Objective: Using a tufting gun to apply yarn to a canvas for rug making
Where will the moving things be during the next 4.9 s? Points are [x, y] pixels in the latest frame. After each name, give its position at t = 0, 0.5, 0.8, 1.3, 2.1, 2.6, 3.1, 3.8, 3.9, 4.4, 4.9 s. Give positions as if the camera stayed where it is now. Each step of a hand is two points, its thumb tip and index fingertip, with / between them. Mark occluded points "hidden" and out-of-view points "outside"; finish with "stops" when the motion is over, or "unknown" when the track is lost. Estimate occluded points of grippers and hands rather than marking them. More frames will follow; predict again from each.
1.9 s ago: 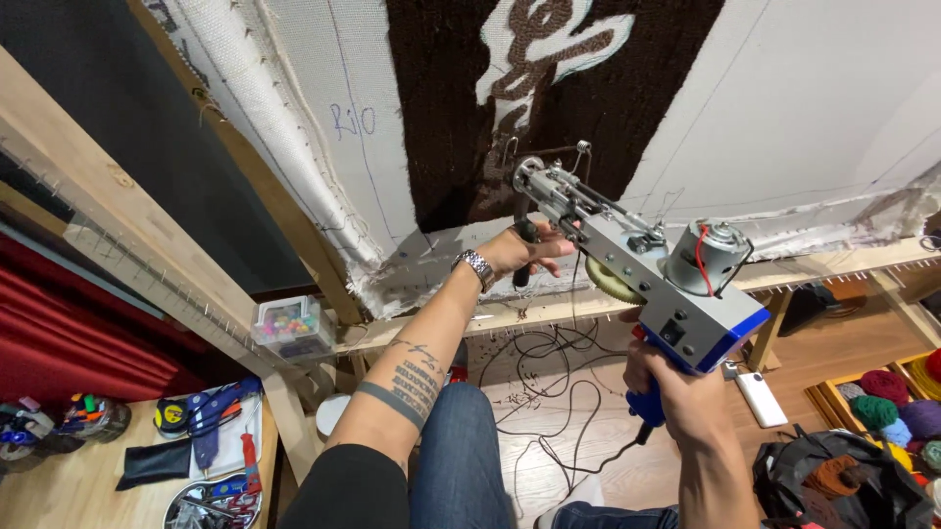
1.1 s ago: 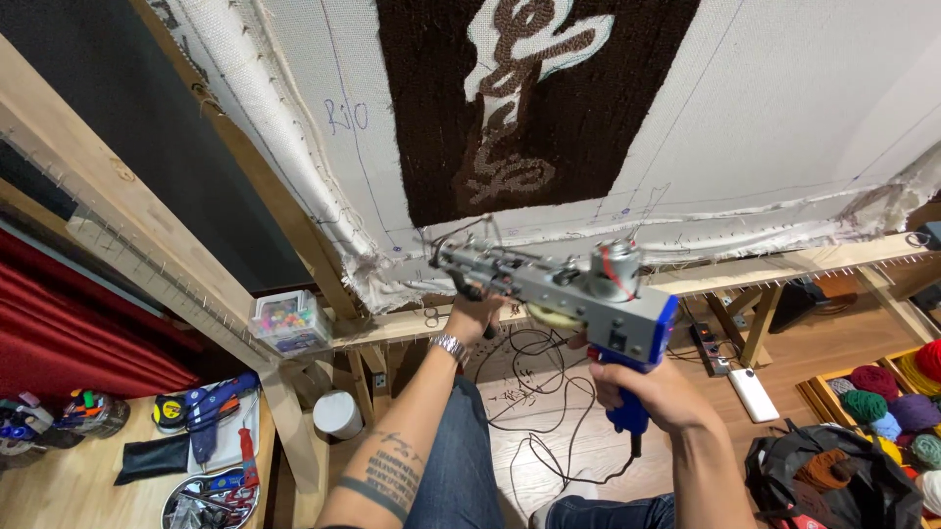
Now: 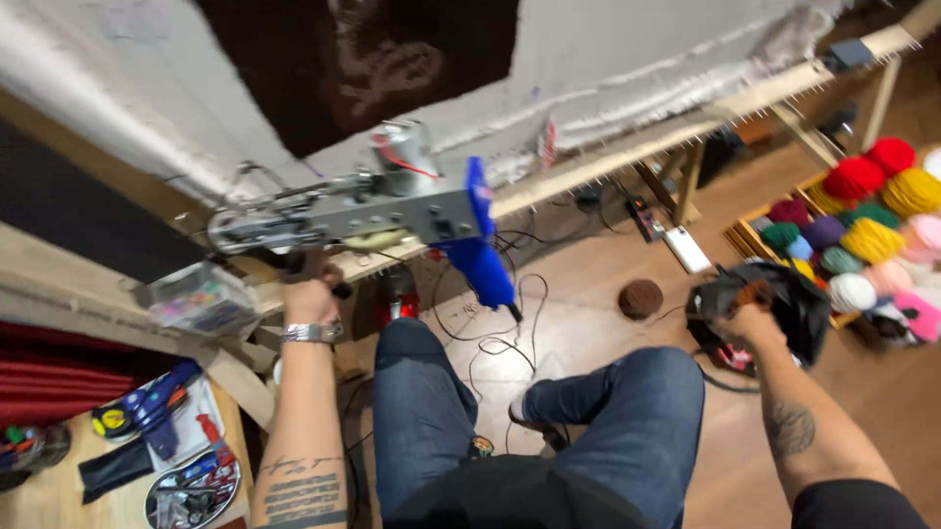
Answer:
silver and blue tufting gun: [379, 215] [431, 222] [441, 230] [484, 223] [531, 243] [498, 220] [444, 200] [453, 274] [461, 281] [481, 290] [511, 293]
dark brown yarn strand: [669, 312] [648, 227] [621, 122] [486, 316] [448, 311] [420, 292] [362, 268] [336, 371] [341, 378] [383, 402] [432, 396]
left hand: [327, 263]/[326, 271] [369, 254]/[367, 266] [373, 261]/[369, 271] [396, 278]/[395, 266] [440, 269]/[436, 263] [418, 287]/[421, 287] [372, 256]/[377, 254] [359, 335]/[381, 338] [363, 338]/[385, 343] [393, 360]/[398, 349] [428, 363]/[424, 356]
right hand: [709, 316]/[732, 316] [749, 36]/[743, 14] [645, 117]/[639, 84] [543, 299]/[531, 277] [559, 296]/[570, 310] [522, 254]/[535, 265] [481, 227]/[491, 235] [517, 287]/[500, 311] [523, 296]/[506, 313] [551, 305]/[523, 328] [578, 314]/[542, 321]

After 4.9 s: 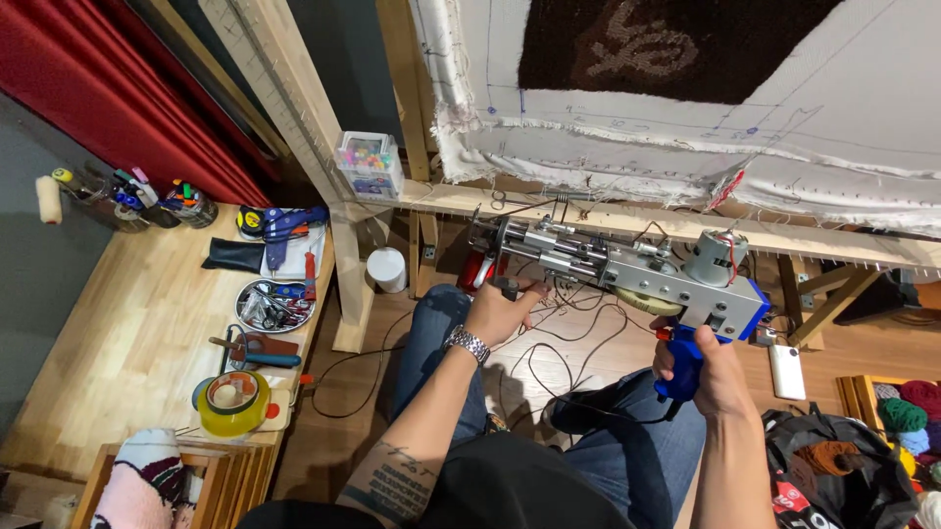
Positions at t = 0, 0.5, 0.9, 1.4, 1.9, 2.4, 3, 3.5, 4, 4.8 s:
silver and blue tufting gun: [647, 278] [641, 272] [644, 270] [644, 262] [713, 222] [754, 156] [737, 137] [727, 132] [684, 115] [685, 104]
dark brown yarn strand: [554, 309] [547, 310] [549, 309] [564, 299] [595, 236] [667, 146] stops
left hand: [541, 295]/[535, 291] [533, 297]/[528, 293] [538, 297]/[533, 293] [544, 288]/[538, 282] [587, 215]/[571, 225] [622, 96]/[592, 120] [612, 78]/[586, 104] [608, 73]/[584, 95] [587, 53]/[571, 69] [580, 29]/[565, 42]
right hand: [703, 326]/[657, 318] [703, 322]/[667, 300] [707, 321]/[670, 301] [674, 329]/[663, 318] [702, 286]/[705, 306] [727, 225]/[729, 229] [712, 200]/[708, 189] [701, 192]/[702, 177] [655, 181]/[666, 164] [647, 143]/[640, 168]

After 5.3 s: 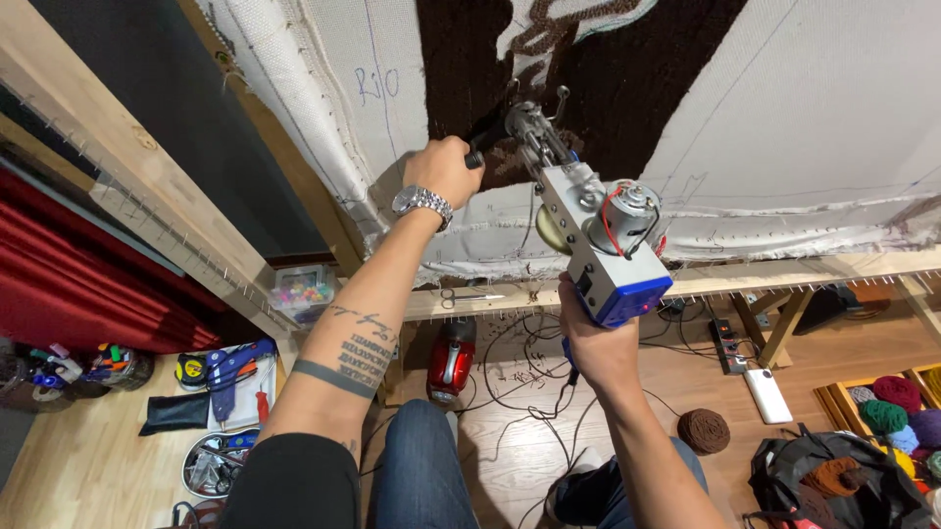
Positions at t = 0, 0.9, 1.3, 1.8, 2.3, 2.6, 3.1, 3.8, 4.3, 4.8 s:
silver and blue tufting gun: [588, 223] [685, 284] [683, 282] [691, 262] [667, 248] [664, 248] [651, 247] [642, 245] [607, 233] [578, 235]
dark brown yarn strand: [529, 228] [594, 293] [575, 295] [547, 309] [540, 291] [536, 288] [537, 285] [548, 279] [547, 262] [545, 280]
left hand: [481, 169]/[468, 181] [593, 253]/[594, 236] [585, 262]/[584, 255] [573, 268]/[564, 273] [548, 257]/[554, 255] [546, 257]/[550, 256] [551, 246]/[552, 244] [558, 237]/[558, 237] [554, 217]/[545, 211] [514, 192]/[493, 196]
right hand: [563, 285]/[560, 288] [672, 359]/[676, 382] [676, 354]/[687, 381] [695, 346]/[690, 351] [662, 333]/[652, 311] [656, 330]/[646, 308] [634, 321]/[627, 302] [628, 320]/[618, 301] [605, 307]/[611, 318] [564, 313]/[570, 296]

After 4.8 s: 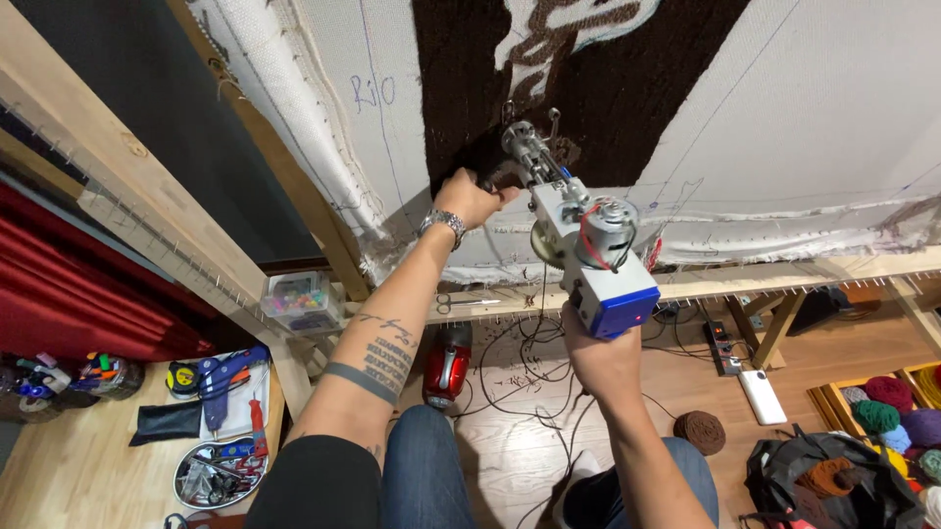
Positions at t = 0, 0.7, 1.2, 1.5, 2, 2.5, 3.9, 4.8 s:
silver and blue tufting gun: [576, 235] [585, 225] [591, 225] [627, 249] [713, 281] [734, 289] [690, 294] [700, 295]
dark brown yarn strand: [544, 287] [544, 287] [559, 274] [567, 268] [600, 282] [629, 300] [593, 306] [577, 319]
left hand: [512, 193]/[491, 197] [494, 177]/[475, 185] [499, 171]/[476, 184] [554, 216]/[549, 203] [616, 241]/[621, 243] [522, 146]/[505, 135] [582, 273]/[577, 257] [587, 287]/[590, 286]
right hand: [564, 312]/[569, 295] [572, 293]/[567, 277] [570, 292]/[568, 279] [614, 320]/[615, 350] [695, 366]/[698, 354] [716, 376]/[728, 372] [694, 388]/[691, 382] [712, 388]/[681, 354]

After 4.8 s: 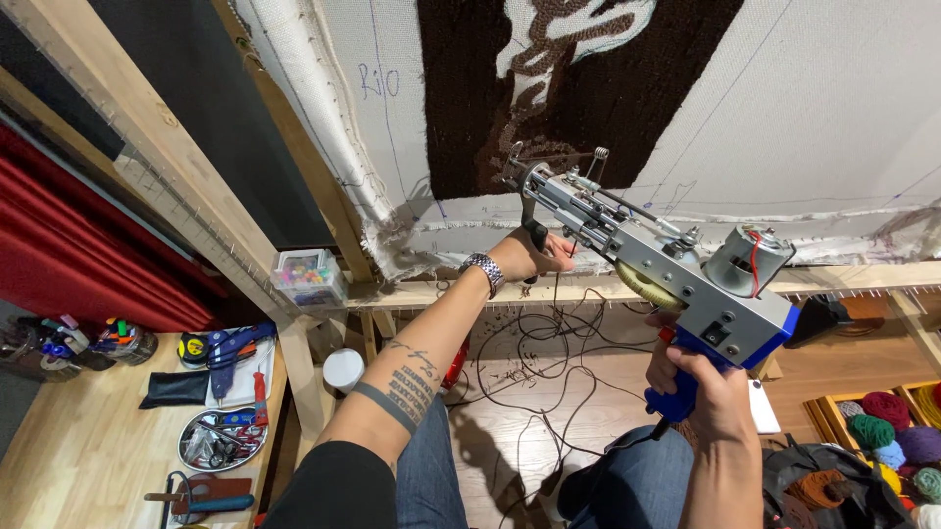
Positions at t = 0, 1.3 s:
silver and blue tufting gun: [669, 272] [612, 229]
dark brown yarn strand: [556, 291] [552, 247]
left hand: [570, 265]/[574, 265] [554, 207]/[549, 200]
right hand: [670, 350]/[646, 322] [598, 295]/[586, 274]

